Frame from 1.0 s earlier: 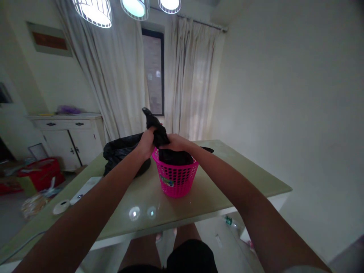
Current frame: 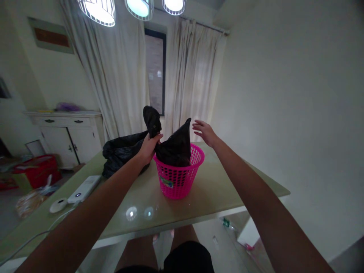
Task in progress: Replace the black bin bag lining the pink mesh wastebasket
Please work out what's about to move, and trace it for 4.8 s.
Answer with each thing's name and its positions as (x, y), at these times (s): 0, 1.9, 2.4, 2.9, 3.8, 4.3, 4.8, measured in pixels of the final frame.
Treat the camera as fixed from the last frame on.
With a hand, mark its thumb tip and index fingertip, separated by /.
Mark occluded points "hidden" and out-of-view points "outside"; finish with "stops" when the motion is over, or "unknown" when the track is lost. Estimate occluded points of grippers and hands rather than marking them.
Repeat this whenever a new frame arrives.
black bin bag: (175, 149) (170, 158) (169, 160) (170, 158) (172, 152) (216, 107) (217, 160)
black bin bag: (122, 152) (122, 152) (122, 152) (122, 152) (122, 152) (129, 154) (139, 150)
left hand: (166, 134)/(160, 134) (165, 133)/(167, 139) (163, 135)/(163, 138) (160, 135)/(159, 140) (169, 169)/(171, 160) (135, 152)/(130, 142) unknown
right hand: (192, 123)/(191, 121) (166, 150)/(166, 147) (163, 147)/(165, 136) (179, 143)/(178, 145) (169, 135)/(170, 138) (237, 97)/(224, 98) (222, 148)/(221, 148)

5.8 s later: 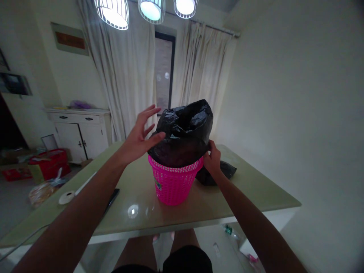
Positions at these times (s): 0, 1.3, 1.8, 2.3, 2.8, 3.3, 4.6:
black bin bag: (182, 134) (177, 156) (177, 171) (176, 171) (174, 175) (172, 176) (171, 176)
left hand: (166, 138)/(162, 115) (149, 178)/(150, 183) (148, 183)/(149, 184) (154, 167)/(162, 170) (151, 176)/(153, 174) (154, 182)/(157, 180) (151, 185)/(154, 183)
right hand: (204, 148)/(202, 142) (199, 176)/(196, 170) (200, 181)/(196, 178) (195, 151)/(193, 152) (192, 178)/(189, 178) (189, 183)/(186, 182) (188, 183)/(187, 182)

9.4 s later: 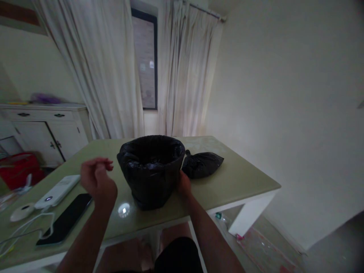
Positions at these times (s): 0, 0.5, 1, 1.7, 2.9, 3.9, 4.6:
black bin bag: (203, 165) (203, 165) (203, 165) (203, 165) (203, 165) (206, 164) (217, 107)
black bin bag: (152, 171) (153, 170) (153, 171) (155, 137) (151, 117) (113, 142) (100, 145)
pink mesh wastebasket: hidden hidden hidden (158, 180) (157, 171) (158, 170) (164, 172)

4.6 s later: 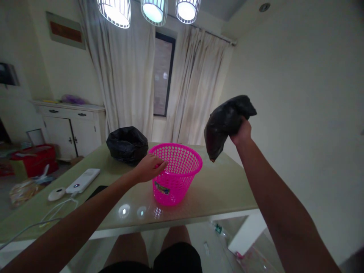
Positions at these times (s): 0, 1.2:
black bin bag: (226, 123) (172, 164)
pink mesh wastebasket: (173, 175) (174, 183)
left hand: (168, 162)/(157, 172) (175, 157)/(178, 157)
right hand: (236, 113)/(231, 111) (175, 161)/(185, 163)

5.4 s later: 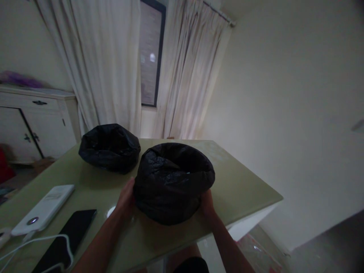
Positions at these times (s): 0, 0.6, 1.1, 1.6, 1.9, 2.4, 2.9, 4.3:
left hand: (138, 173)/(142, 179) (149, 185)/(140, 171) (144, 187)/(146, 184) (140, 189)/(144, 182) (143, 192)/(147, 189) stops
right hand: (196, 186)/(193, 190) (193, 190)/(192, 187) (192, 190)/(189, 187) (194, 189)/(193, 180) (192, 192)/(191, 184) stops

